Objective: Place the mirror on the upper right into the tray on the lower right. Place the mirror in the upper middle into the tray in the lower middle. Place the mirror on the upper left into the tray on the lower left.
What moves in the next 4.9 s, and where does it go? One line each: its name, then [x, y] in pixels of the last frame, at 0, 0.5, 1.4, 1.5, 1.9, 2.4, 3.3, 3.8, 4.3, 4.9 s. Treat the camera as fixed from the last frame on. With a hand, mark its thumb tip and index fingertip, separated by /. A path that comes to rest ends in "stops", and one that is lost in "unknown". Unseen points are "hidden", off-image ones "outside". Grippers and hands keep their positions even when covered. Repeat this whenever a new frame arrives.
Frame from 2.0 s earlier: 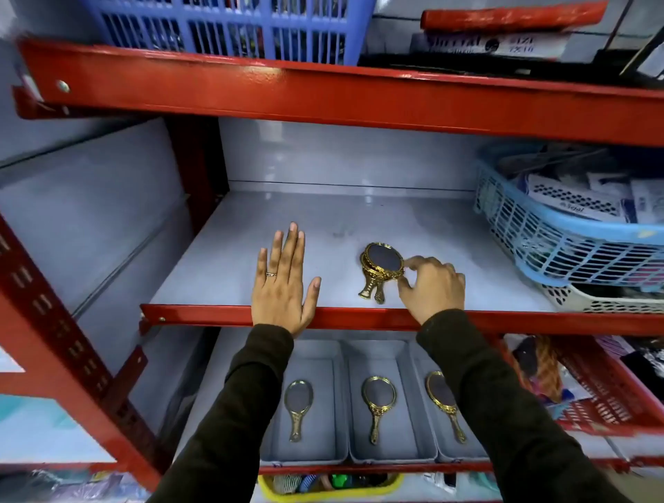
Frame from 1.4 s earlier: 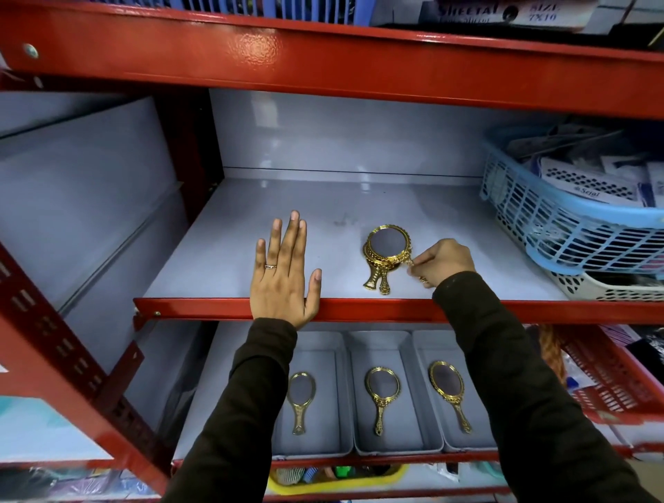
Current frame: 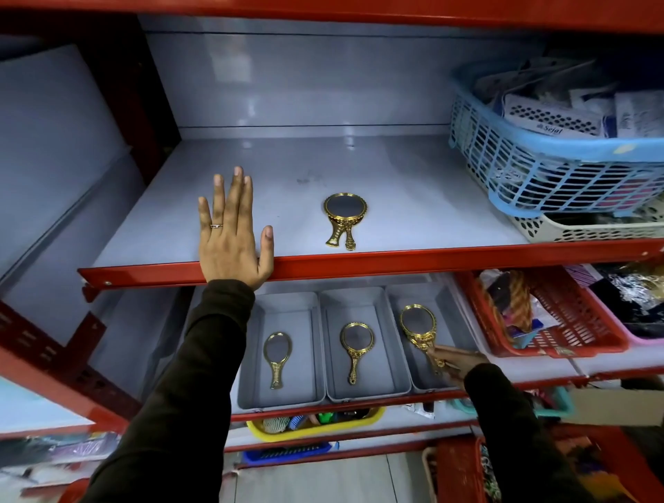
round gold hand mirror: [345, 215] [345, 215] [346, 211] [343, 205] [365, 264] [357, 340] stops
small gold hand mirror: [337, 229] [337, 229] [337, 229] [337, 229] [337, 229] [337, 229] [344, 216] [341, 206] [309, 330] [277, 354]
right hand: [428, 356]/[428, 353] [431, 362]/[439, 366] [340, 239]/[359, 229] [342, 234]/[354, 231] [398, 313]/[387, 305] [357, 366]/[360, 364] [335, 232]/[358, 220] [337, 227]/[347, 229] [325, 361]/[321, 359] [286, 366]/[280, 369]

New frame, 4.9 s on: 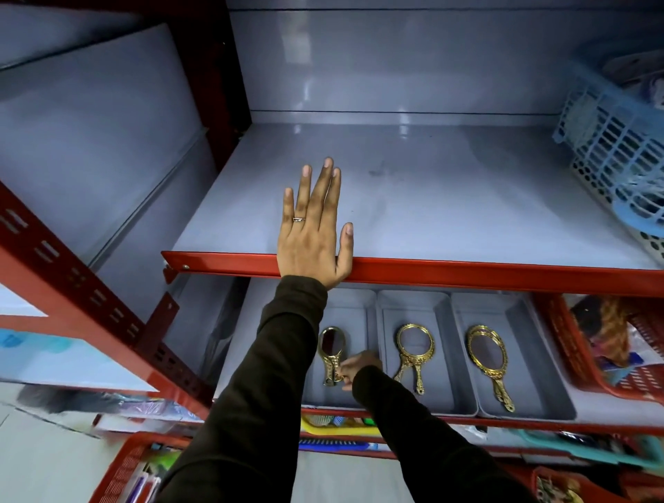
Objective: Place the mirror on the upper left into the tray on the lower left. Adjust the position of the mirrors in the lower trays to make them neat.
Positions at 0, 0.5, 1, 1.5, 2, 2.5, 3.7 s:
round gold hand mirror: [407, 362] [407, 362] [407, 362] [407, 362] [407, 362] [407, 362] [419, 356]
left hand: [344, 220]/[329, 169] [346, 223]/[332, 171] [408, 327]/[397, 280] [497, 345]/[489, 342] [489, 334]/[490, 347] [484, 331]/[482, 342] [395, 333]/[388, 354]
right hand: [342, 366]/[336, 368] [378, 359]/[378, 364] [489, 369]/[478, 369] [531, 351]/[522, 360] [516, 340]/[503, 354] [514, 332]/[497, 346] [441, 340]/[430, 362]

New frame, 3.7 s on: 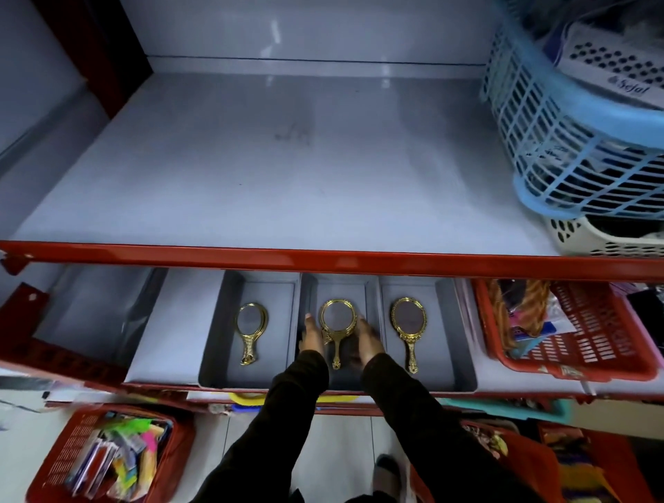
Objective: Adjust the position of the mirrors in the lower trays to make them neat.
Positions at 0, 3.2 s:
round gold hand mirror: [337, 327] [321, 332]
left hand: [309, 312]/[308, 330] [207, 307]/[224, 310]
right hand: [357, 317]/[351, 336] [271, 315]/[274, 322]

